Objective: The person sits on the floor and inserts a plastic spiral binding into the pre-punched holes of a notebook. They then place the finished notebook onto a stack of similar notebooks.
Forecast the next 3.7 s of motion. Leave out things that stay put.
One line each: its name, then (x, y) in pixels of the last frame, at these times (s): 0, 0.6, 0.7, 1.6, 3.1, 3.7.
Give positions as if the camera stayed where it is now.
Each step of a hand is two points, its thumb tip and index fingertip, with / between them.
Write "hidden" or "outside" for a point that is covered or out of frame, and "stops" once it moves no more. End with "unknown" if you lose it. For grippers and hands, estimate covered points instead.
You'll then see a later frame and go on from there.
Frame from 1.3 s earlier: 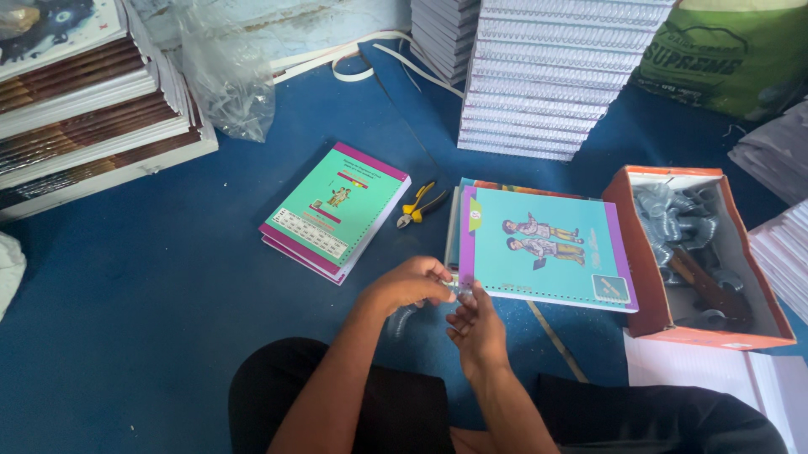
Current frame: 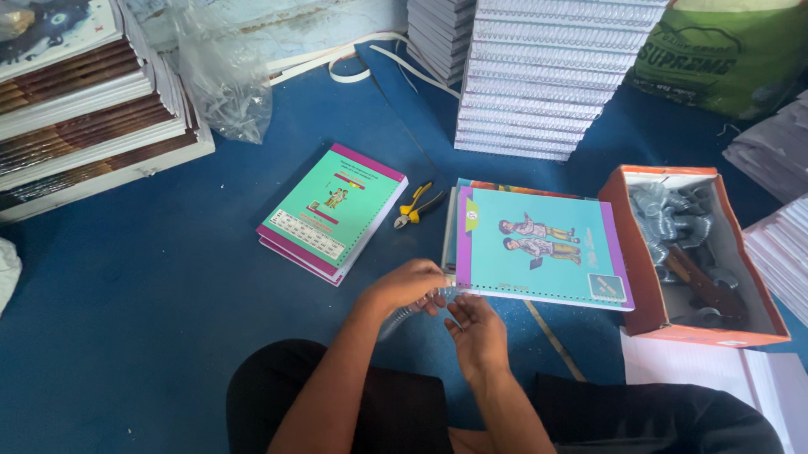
left hand: (450, 280)/(444, 283) (456, 286)/(444, 280) (453, 298)/(443, 275) (457, 296)/(444, 275) (456, 279)/(448, 281) (454, 274)/(445, 279)
right hand: (468, 291)/(461, 294) (482, 288)/(464, 290) (483, 286)/(463, 289) (475, 284)/(466, 286) (486, 282)/(471, 289) (485, 285)/(468, 283)

